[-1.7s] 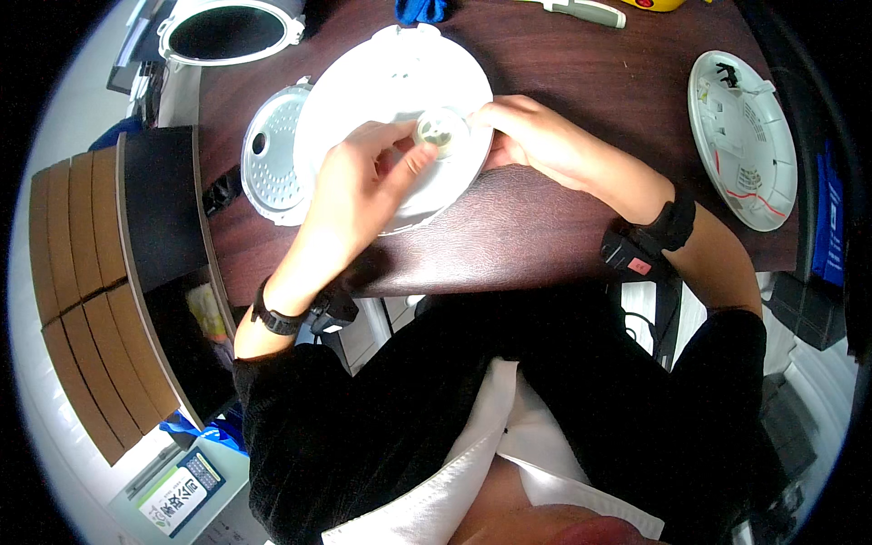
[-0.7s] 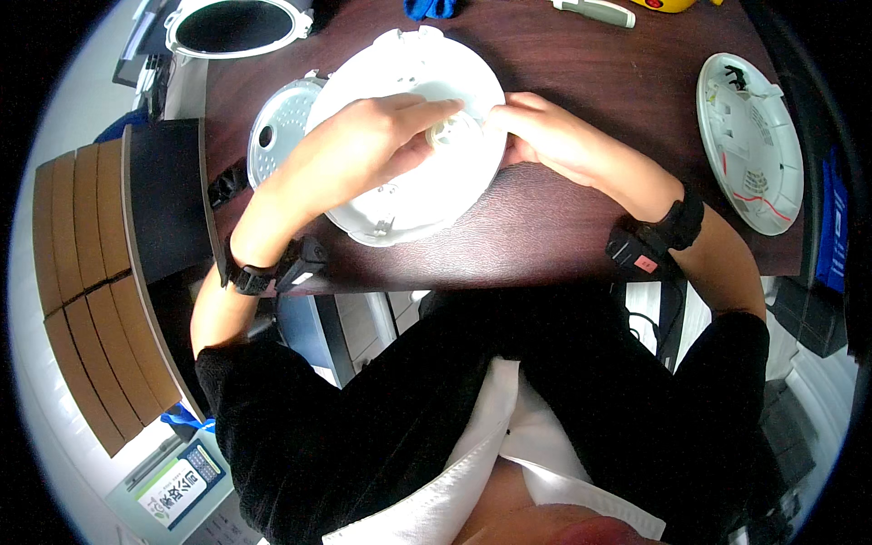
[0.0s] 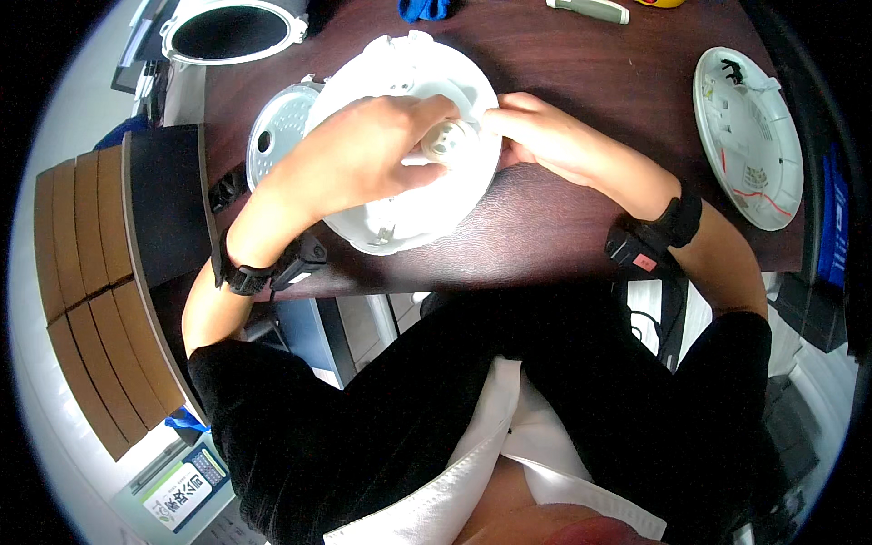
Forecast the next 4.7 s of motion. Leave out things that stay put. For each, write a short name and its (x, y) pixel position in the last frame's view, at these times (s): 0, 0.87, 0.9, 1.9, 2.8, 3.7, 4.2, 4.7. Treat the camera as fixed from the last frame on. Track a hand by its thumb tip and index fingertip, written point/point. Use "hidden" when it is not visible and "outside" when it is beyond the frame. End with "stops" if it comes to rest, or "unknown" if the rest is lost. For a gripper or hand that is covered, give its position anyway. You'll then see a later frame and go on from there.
white plastic rice cooker lid: (405, 142) (402, 142) (402, 142) (402, 135) (394, 67) (406, 37) (411, 47) (420, 48)
small round white steam valve: (447, 140) (446, 140) (446, 139) (445, 134) (434, 106) (435, 81) stops
left hand: (431, 160)/(457, 117) (436, 166)/(452, 115) (437, 162)/(451, 116) (444, 157)/(440, 121) (439, 120)/(431, 87) (431, 78)/(428, 65) (437, 86)/(436, 76) (438, 88)/(434, 79)
right hand: (477, 118)/(459, 128) (475, 119)/(465, 124) (475, 119)/(465, 124) (474, 115)/(457, 125) (482, 129)/(458, 91) (519, 88)/(494, 55) (522, 93)/(493, 55) (519, 101)/(493, 64)

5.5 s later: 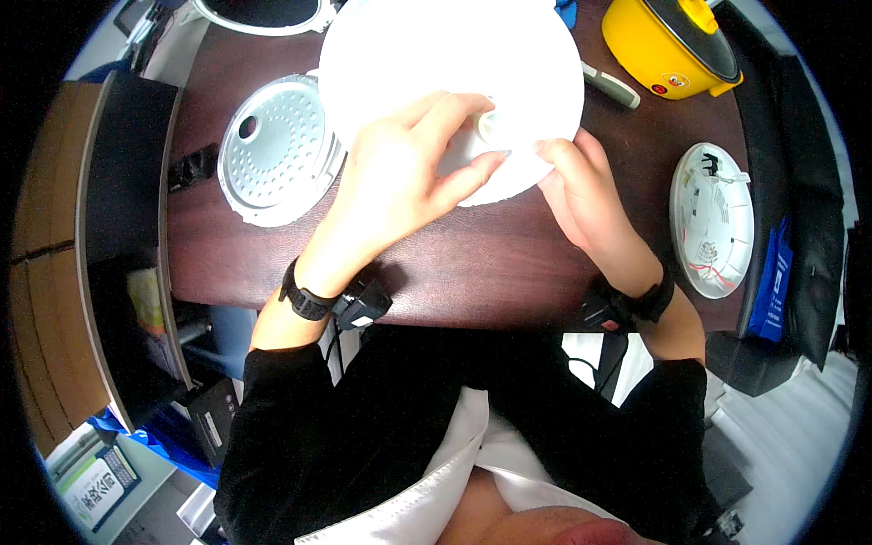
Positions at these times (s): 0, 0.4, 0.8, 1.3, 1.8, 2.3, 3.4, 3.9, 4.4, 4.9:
white plastic rice cooker lid: (452, 82) (466, 78) (462, 106) (478, 138) (472, 139) (471, 142) (480, 151) (487, 130) (486, 132) (479, 127)
small round white steam valve: (490, 128) (490, 122) (497, 128) (515, 137) (513, 139) (511, 138) (525, 149) (512, 130) stops
left hand: (490, 152)/(479, 112) (503, 144)/(489, 101) (500, 156)/(494, 109) (502, 162)/(516, 123) (506, 164)/(508, 124) (507, 163)/(511, 121) (528, 170)/(530, 138) (504, 150)/(498, 119) stops
right hand: (536, 142)/(515, 108) (521, 141)/(511, 108) (531, 133)/(502, 119) (555, 121)/(511, 129) (549, 117)/(506, 124) (549, 119)/(518, 119) (561, 114)/(527, 130) (584, 103)/(540, 109) (590, 107)/(545, 107) (587, 113)/(544, 92)

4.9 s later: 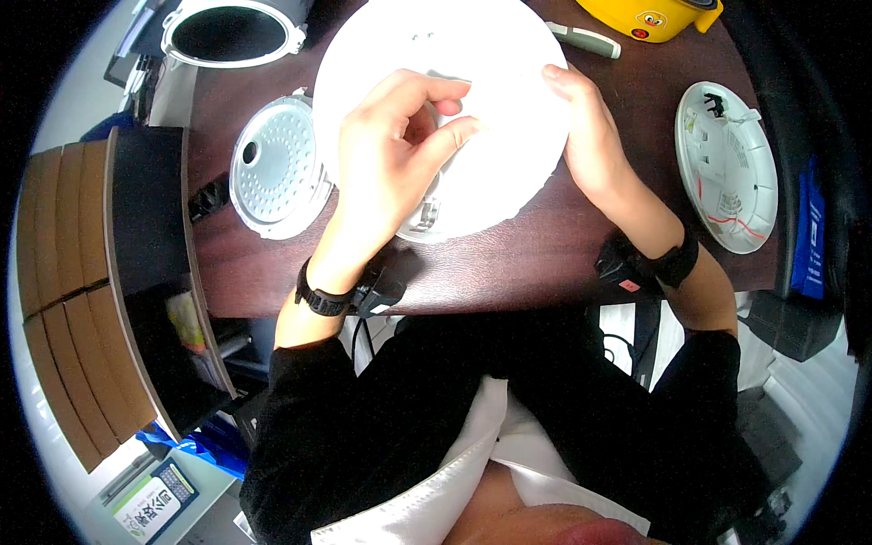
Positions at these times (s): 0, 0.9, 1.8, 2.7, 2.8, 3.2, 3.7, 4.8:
white plastic rice cooker lid: (441, 109) (451, 115) (403, 90) (317, 110) (316, 112) (324, 116) (323, 117) (324, 94)
small round white steam valve: (474, 104) (483, 120) (443, 63) (339, 90) (338, 89) (351, 95) (347, 94) (287, 100)
left hand: (475, 128)/(463, 98) (483, 151)/(472, 114) (391, 108)/(370, 44) (314, 144)/(291, 104) (313, 140)/(290, 104) (317, 153)/(300, 107) (314, 144)/(287, 103) (242, 154)/(261, 120)
right hand: (544, 69)/(501, 60) (534, 81)/(507, 80) (444, 101)/(438, 38) (326, 122)/(347, 69) (329, 121)/(339, 58) (335, 109)/(387, 80) (342, 116)/(354, 60) (343, 82)/(352, 38)

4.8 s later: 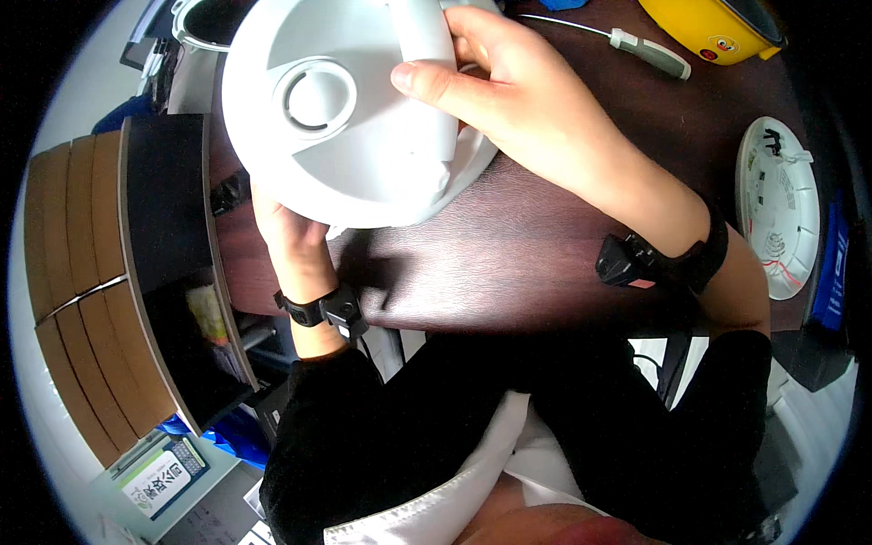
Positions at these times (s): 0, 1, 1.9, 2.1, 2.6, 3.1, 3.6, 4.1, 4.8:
white plastic rice cooker lid: (361, 98) (404, 66) (370, 78) (358, 110) (362, 132) (414, 113) (454, 134) (472, 110) (452, 108)
small round white steam valve: (315, 98) (359, 117) (413, 95) (412, 104) (409, 115) (363, 137) (390, 142) (387, 125) (364, 154)
left hand: (263, 162)/(285, 121) (359, 134)/(315, 90) (267, 178)/(296, 99) (329, 192)/(313, 117) (360, 204)/(322, 123) (388, 189)/(333, 104) (421, 195)/(339, 110) (401, 185)/(338, 99) (384, 193)/(333, 130)
right hand: (391, 96)/(398, 33) (408, 90)/(402, 23) (417, 96)/(434, 3) (416, 108)/(417, 30) (415, 113)/(413, 65) (471, 128)/(404, 71) (463, 105)/(416, 102) (481, 89)/(433, 95) (486, 81)/(431, 91)

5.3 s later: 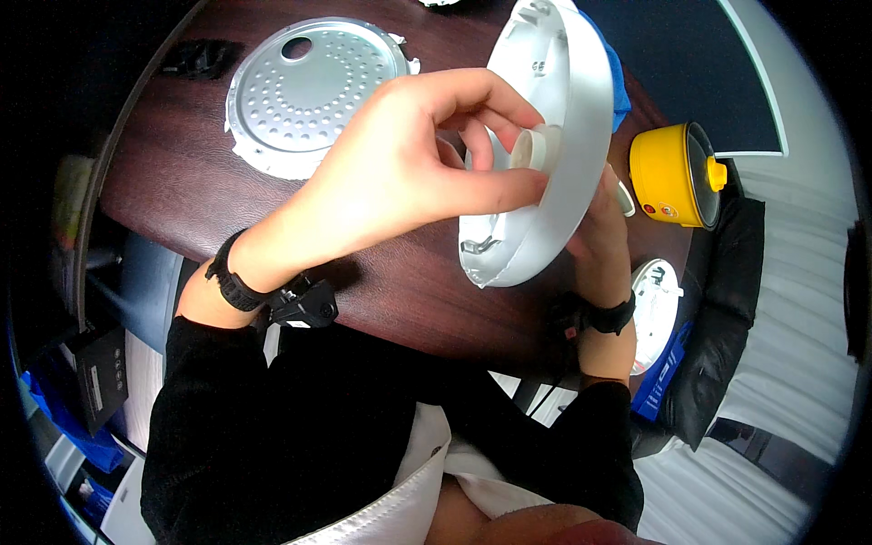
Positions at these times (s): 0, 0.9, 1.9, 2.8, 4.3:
white plastic rice cooker lid: (542, 142) (532, 114) (491, 108) (525, 123) hidden
small round white steam valve: (535, 153) (543, 167) (500, 175) (554, 170) hidden
left hand: (531, 185)/(532, 131) (495, 165)/(518, 142) (376, 151)/(387, 136) (489, 184)/(494, 118) (272, 58)/(260, 54)
right hand: (577, 178)/(543, 104) (527, 188)/(582, 107) (534, 205)/(609, 93) (551, 192)/(594, 101) unknown

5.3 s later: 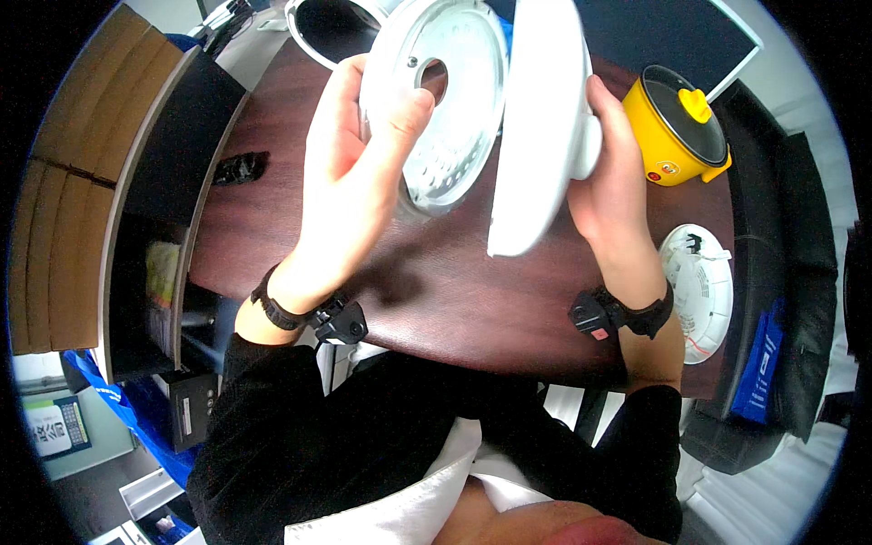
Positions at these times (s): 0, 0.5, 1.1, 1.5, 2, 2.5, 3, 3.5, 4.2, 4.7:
white plastic rice cooker lid: (542, 120) (596, 102) (647, 111) (626, 130) (631, 153) (613, 166) (605, 173) (617, 173) (555, 162) (565, 169)
dimpled metal inner lid plate: (436, 104) (490, 73) (547, 59) (602, 115) (620, 140) (603, 154) (592, 155) (588, 147) (534, 153) (549, 159)
small round white steam valve: (587, 146) (599, 113) (629, 154) (647, 182) (666, 221) (664, 214) (655, 218) (634, 238) (586, 257) (615, 255)
left hand: (425, 96)/(414, 63) (516, 116)/(493, 48) (531, 172)/(542, 85) (599, 251)/(627, 173) (601, 282)/(648, 222) (582, 323)/(620, 223) (593, 263)/(599, 202) (523, 152)/(520, 65) (466, 52)/(477, 23) (477, 61)/(488, 25)
right hand: (598, 84)/(555, 78) (653, 91)/(602, 54) (656, 97)/(606, 61) (655, 121)/(608, 87) (671, 161)/(629, 124) (687, 191)/(647, 153) (695, 215)/(658, 178) (703, 233)/(668, 198) (703, 264)/(673, 232) (704, 267)/(673, 236)

